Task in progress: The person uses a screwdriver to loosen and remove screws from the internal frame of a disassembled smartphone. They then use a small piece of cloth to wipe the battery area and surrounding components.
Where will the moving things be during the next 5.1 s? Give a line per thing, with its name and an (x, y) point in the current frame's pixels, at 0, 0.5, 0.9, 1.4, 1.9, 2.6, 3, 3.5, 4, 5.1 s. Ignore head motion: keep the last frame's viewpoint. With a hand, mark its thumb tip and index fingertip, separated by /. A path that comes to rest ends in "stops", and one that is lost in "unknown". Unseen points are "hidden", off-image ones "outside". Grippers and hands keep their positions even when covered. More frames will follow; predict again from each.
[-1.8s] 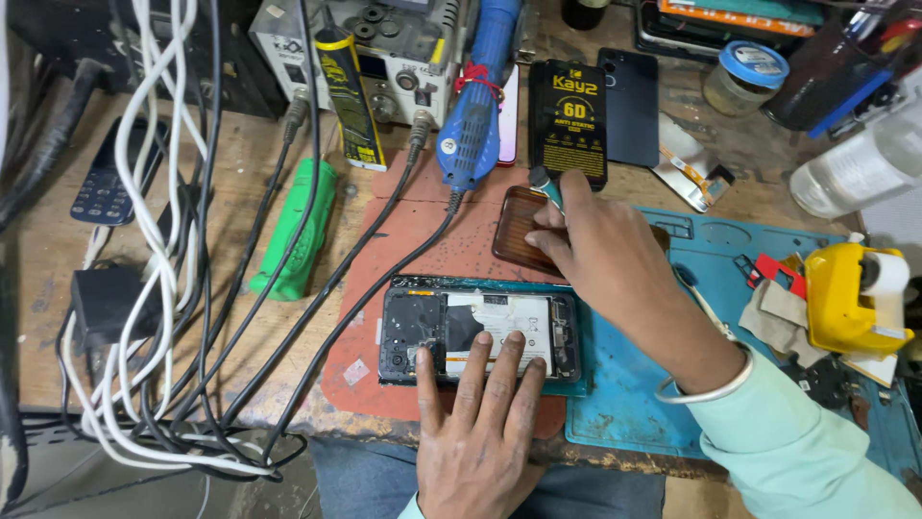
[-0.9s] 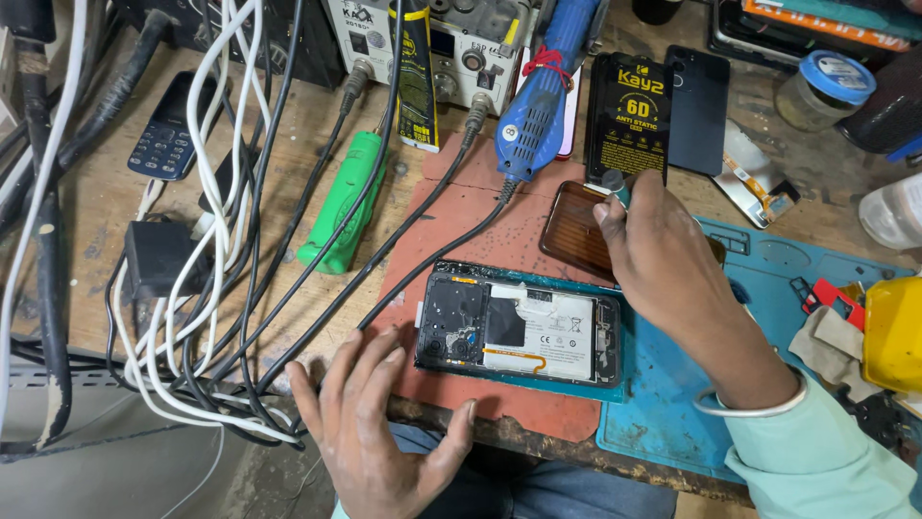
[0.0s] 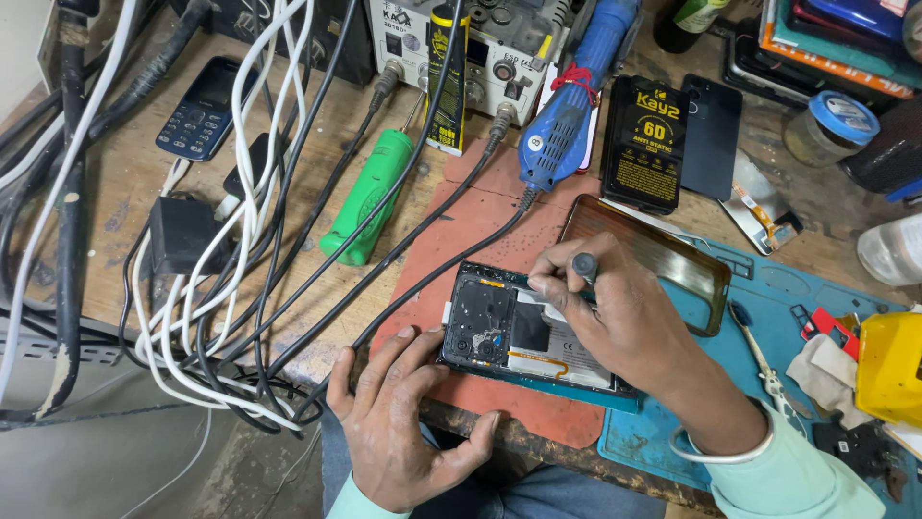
teal precision screwdriver: (585, 278) (526, 277) (486, 302) (490, 326) (493, 327) (485, 341) (503, 275) (539, 236) (519, 241) (493, 241)
right hand: (542, 281)/(580, 269) (507, 285)/(529, 267) (495, 303)/(491, 282) (491, 323)/(487, 290) (496, 310)/(492, 287) (498, 325)/(506, 308) (523, 293)/(510, 256) (531, 263)/(598, 176) (510, 273)/(557, 193) (473, 271)/(514, 187)

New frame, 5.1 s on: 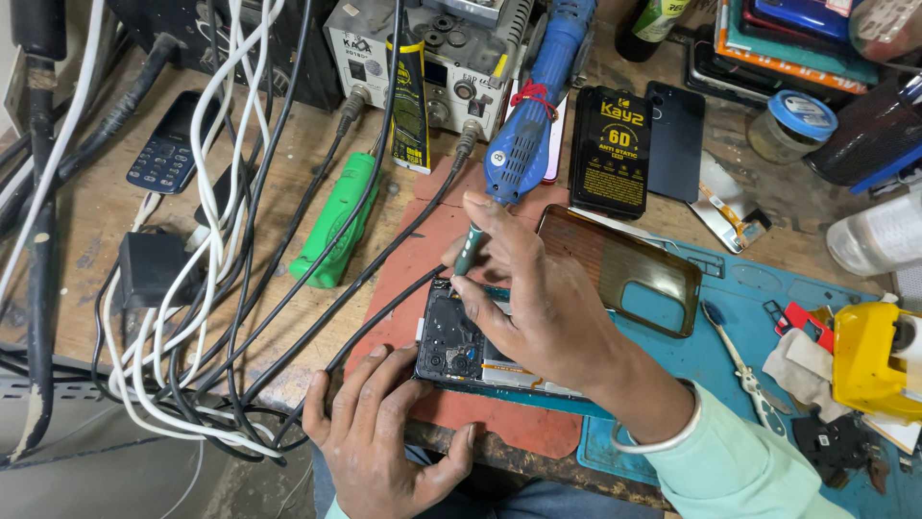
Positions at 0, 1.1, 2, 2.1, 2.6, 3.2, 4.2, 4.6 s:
teal precision screwdriver: (467, 255) (462, 260) (596, 217) (575, 227) (513, 315) (485, 354) (489, 275) (487, 281)
right hand: (451, 285)/(481, 202) (447, 289)/(479, 214) (580, 242)/(606, 228) (579, 247)/(597, 234) (487, 322)/(503, 296) (486, 355)/(474, 330) (487, 304)/(526, 209) (486, 310)/(523, 215)

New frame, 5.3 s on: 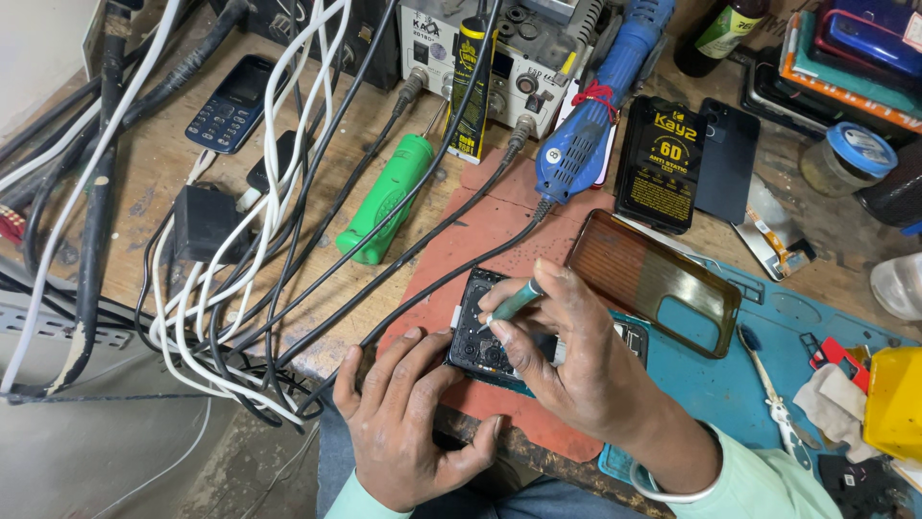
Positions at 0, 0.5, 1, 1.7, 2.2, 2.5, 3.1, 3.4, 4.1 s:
teal precision screwdriver: (511, 304) (504, 311) (505, 302) (502, 306) (497, 299) (494, 303) (676, 216) (645, 233) (600, 326)
right hand: (507, 336)/(546, 265) (490, 332)/(525, 267) (485, 328)/(535, 251) (483, 334)/(530, 258) (483, 329)/(534, 252) (477, 336)/(521, 256) (666, 235)/(661, 228) (611, 254)/(652, 248) (541, 324)/(585, 310)

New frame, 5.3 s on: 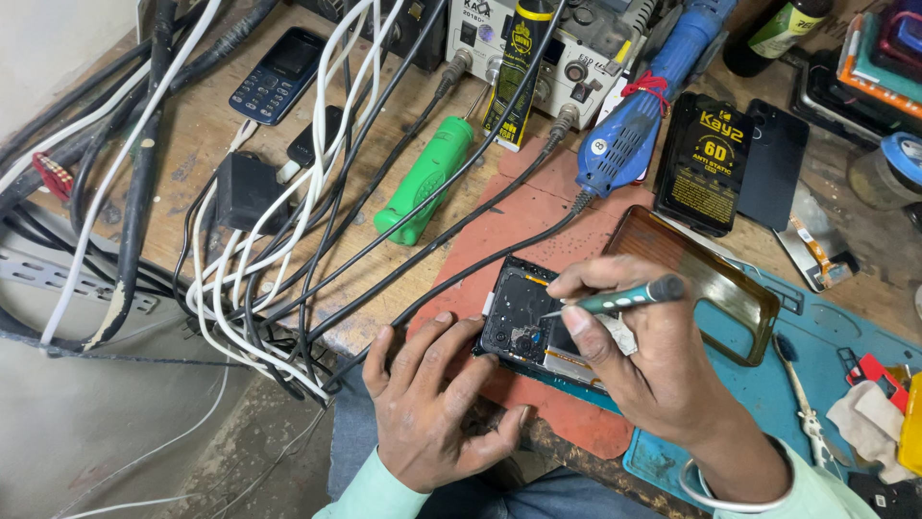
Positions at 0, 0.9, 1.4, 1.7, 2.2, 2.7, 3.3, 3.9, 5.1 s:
teal precision screwdriver: (612, 301) (572, 317) (567, 329) (562, 331) (565, 330) (568, 324) (567, 323) (563, 328) (543, 335)
right hand: (574, 320)/(598, 268) (543, 339)/(609, 264) (540, 349)/(604, 273) (538, 348)/(604, 278) (540, 354)/(611, 278) (542, 342)/(613, 265) (541, 345)/(611, 264) (536, 346)/(604, 266) (531, 369)/(572, 286)

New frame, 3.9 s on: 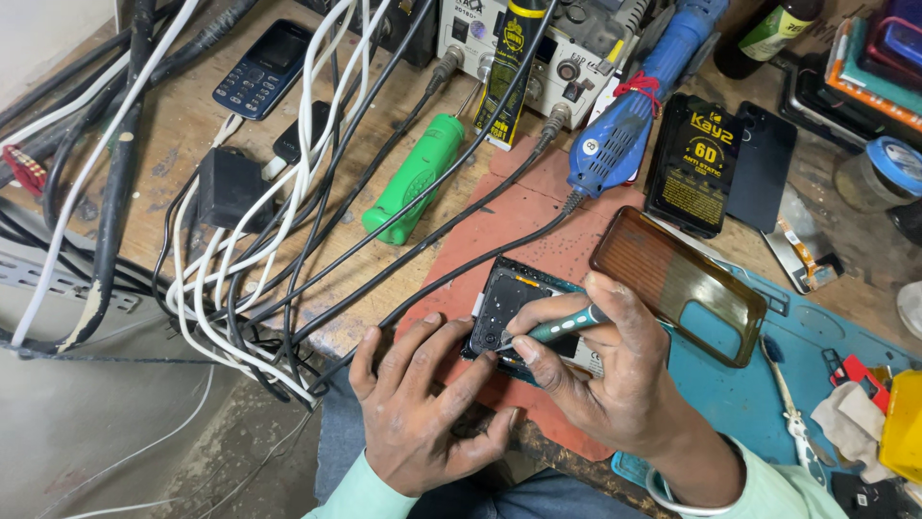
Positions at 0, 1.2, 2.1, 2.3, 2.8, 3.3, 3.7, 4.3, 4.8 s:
teal precision screwdriver: (553, 329) (533, 335) (534, 327) (541, 323) (533, 325) (534, 328) (541, 325) (530, 341) (588, 285)
left hand: (519, 411)/(490, 357) (518, 405)/(478, 369) stops
right hand: (526, 346)/(595, 267) (521, 369)/(562, 286) (507, 356)/(563, 271) (507, 343)/(570, 268) (504, 361)/(556, 274) (502, 354)/(554, 270) (512, 353)/(557, 263) (505, 363)/(546, 287) (553, 314)/(646, 223)

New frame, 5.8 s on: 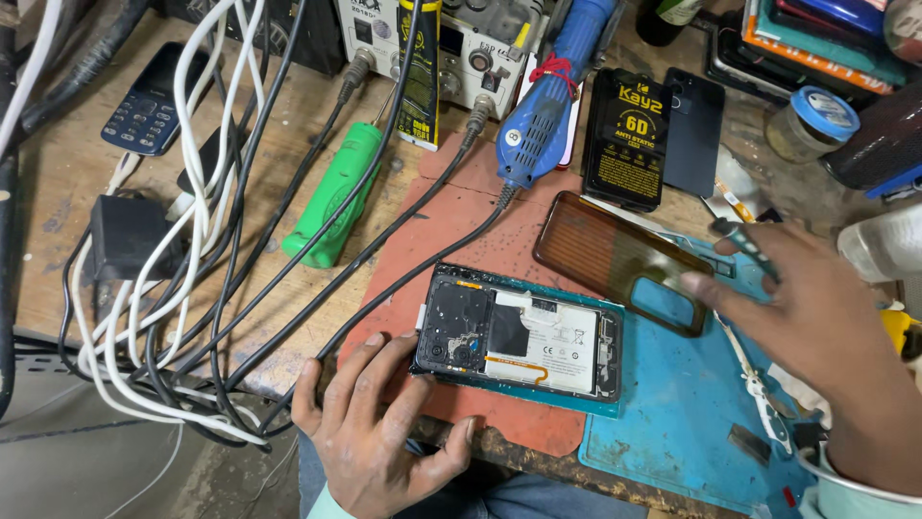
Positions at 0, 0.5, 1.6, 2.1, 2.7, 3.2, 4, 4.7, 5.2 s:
teal precision screwdriver: (752, 252) (732, 256) (797, 252) (725, 266) (728, 250) (739, 269) stops
translucent brown phone case: (622, 261) (641, 262) (701, 237) (645, 290) stops
left hand: (473, 415)/(428, 379) (469, 412)/(424, 377) (469, 419)/(419, 380) (470, 417)/(419, 378) (469, 415)/(421, 380) (473, 414)/(422, 376) (465, 413)/(423, 373) (452, 398)/(398, 351) (552, 480)/(525, 450)
right hand: (699, 295)/(739, 254) (660, 307)/(737, 242) (726, 268)/(744, 257) (658, 301)/(719, 289) (735, 252)/(770, 241) (608, 299)/(622, 249) (557, 416)/(579, 364) (846, 471)/(877, 470) (834, 377)/outside

